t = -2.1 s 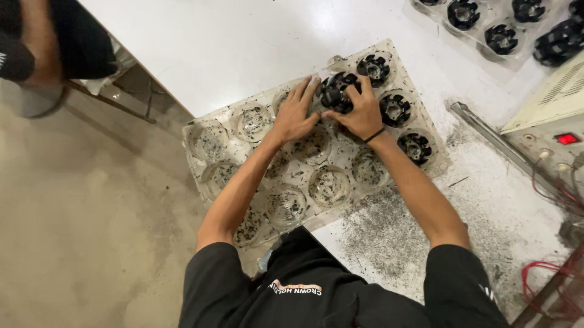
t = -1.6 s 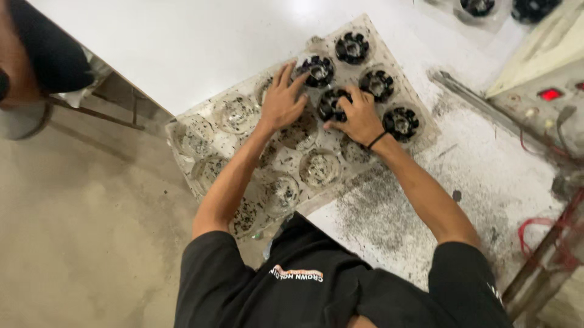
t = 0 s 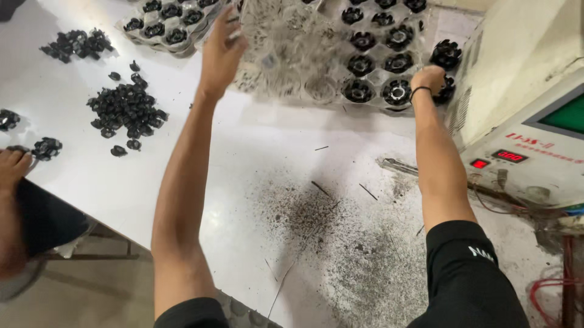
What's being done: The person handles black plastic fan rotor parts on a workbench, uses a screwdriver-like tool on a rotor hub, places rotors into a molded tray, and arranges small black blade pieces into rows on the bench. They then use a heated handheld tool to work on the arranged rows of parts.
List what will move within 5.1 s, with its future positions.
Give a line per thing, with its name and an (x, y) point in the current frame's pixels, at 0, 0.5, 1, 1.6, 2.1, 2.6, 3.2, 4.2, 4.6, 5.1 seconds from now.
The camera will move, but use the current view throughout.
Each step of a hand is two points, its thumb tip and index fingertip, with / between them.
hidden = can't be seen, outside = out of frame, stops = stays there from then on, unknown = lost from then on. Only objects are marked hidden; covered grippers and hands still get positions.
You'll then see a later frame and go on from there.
left hand: (260, 50)/(249, 6) (187, 153)/(145, 143) (211, 159)/(169, 147) (212, 162)/(167, 155) (220, 167)/(179, 157) (212, 170)/(193, 168) (209, 172)/(196, 172) (205, 174)/(192, 169) (205, 174)/(190, 170) (205, 173)/(197, 175)
right hand: (435, 52)/(429, 61) (358, 172)/(355, 155) (357, 189)/(351, 170) (360, 189)/(353, 171) stops

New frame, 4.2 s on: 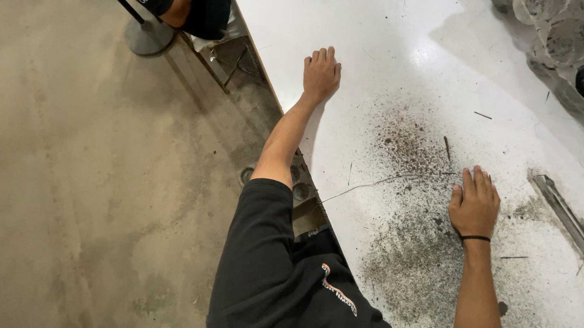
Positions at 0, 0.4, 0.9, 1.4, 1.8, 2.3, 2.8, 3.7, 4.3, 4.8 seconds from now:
left hand: (343, 58)/(337, 45) (345, 57)/(337, 43) (345, 57)/(337, 53) (345, 58)/(339, 41) (349, 57)/(338, 46) (353, 65)/(340, 46) (357, 71)/(344, 41) (356, 85)/(342, 54) (351, 76)/(338, 55) (337, 101)/(316, 74)

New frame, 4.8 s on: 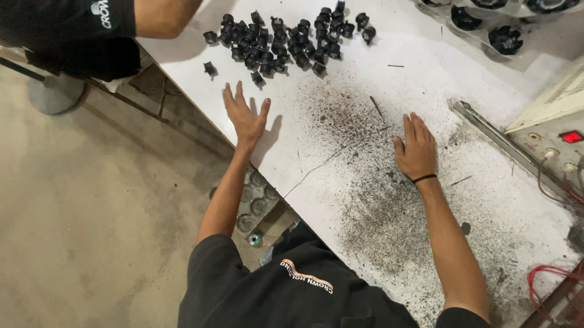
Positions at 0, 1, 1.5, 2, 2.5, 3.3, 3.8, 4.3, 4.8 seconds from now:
pile of small black blade pieces: (283, 42) (304, 58) (310, 68) (317, 83) (374, 149) (427, 188) (441, 193) (467, 199) (467, 199)
thin solder wire: (327, 161) (327, 161) (327, 161) (327, 161) (321, 161) (315, 160) (280, 174) (285, 157) (287, 157)
left hand: (269, 96)/(239, 77) (259, 67)/(220, 54) (300, 38)/(287, 8) (314, 52)/(308, 33) (390, 113)/(390, 92) (290, 142)/(298, 125) (317, 172)/(320, 169) (235, 169)/(237, 170) (262, 162)/(266, 157)
right hand: (394, 135)/(406, 114) (358, 40)/(378, 7) (301, 32)/outside (311, 50)/(302, 27) (392, 120)/(398, 97) (528, 290)/(532, 273) (357, 207)/(357, 193) (320, 152)/(319, 155) (331, 140)/(331, 145)

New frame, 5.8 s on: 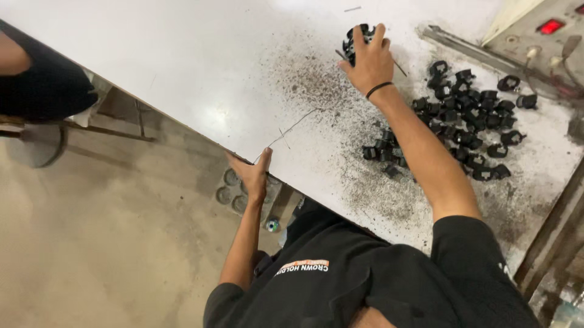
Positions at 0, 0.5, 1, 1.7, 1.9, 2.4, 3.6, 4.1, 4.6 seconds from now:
pile of small black blade pieces: (461, 123) (462, 128) (503, 140) outside outside stops
thin solder wire: (290, 128) (277, 133) stops
black fan rotor with metal hub: (362, 43) (315, 29) stops
small black blade piece: hidden hidden hidden (464, 118) (449, 127) (406, 126) (418, 126) stops
small black blade piece: hidden hidden hidden hidden hidden (422, 160) (412, 139) stops
small black blade piece: hidden hidden hidden hidden hidden hidden (426, 162) (409, 143) (406, 145)
left hand: (268, 150)/(227, 144) (324, 124)/(324, 105) (475, 99)/(484, 74) (464, 127)/(480, 113) (446, 135)/(460, 122) (396, 130)/(415, 118) (400, 146)/(424, 138) (394, 152)/(419, 140) (388, 156)/(417, 142)
right hand: (339, 57)/(353, 20) (349, 152)/(347, 129) (387, 156)/(389, 145) (459, 145)/(471, 131) (451, 143)/(453, 131) (424, 170)/(424, 159) (427, 178)/(424, 165) (459, 133)/(467, 125) (390, 174)/(392, 175)

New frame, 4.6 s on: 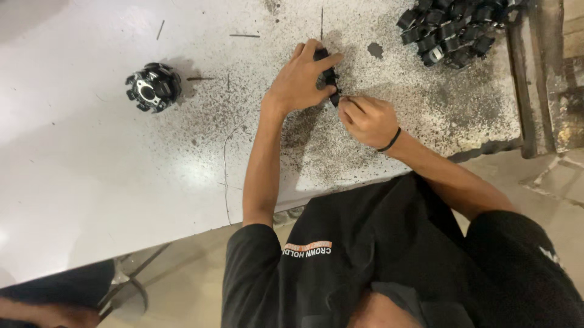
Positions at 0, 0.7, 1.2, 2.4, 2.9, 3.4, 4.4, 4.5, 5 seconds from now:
small black blade piece: hidden hidden (368, 113) (347, 126) (351, 128) (351, 126) (347, 121) stops
small black blade piece: hidden hidden hidden hidden hidden hidden (393, 88) (374, 105) (365, 154)
left hand: (330, 93)/(341, 58) (332, 107)/(339, 57) (331, 119)/(333, 106) (340, 118)/(343, 108) (343, 134)/(345, 123) (341, 135)/(344, 126) (344, 151)/(346, 144) stops
right hand: (346, 108)/(348, 106) (346, 122)/(353, 121) (362, 115)/(363, 99) (355, 104)/(356, 104) (365, 70)/(370, 60) (376, 59)/(380, 45) (391, 100)/(394, 86) (372, 115)/(374, 95) (368, 163)/(375, 157)

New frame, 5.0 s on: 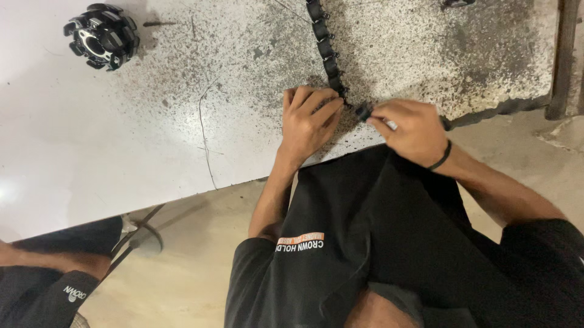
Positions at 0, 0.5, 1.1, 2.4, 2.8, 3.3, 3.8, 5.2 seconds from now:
small black blade piece: (363, 111) (345, 111) stops
small black blade piece: hidden (438, 5) outside outside outside outside outside outside
left hand: (337, 108)/(339, 101) (340, 111)/(343, 104) outside outside outside outside outside (347, 10)/outside
right hand: (366, 120)/(374, 114) (429, 6)/outside outside unknown

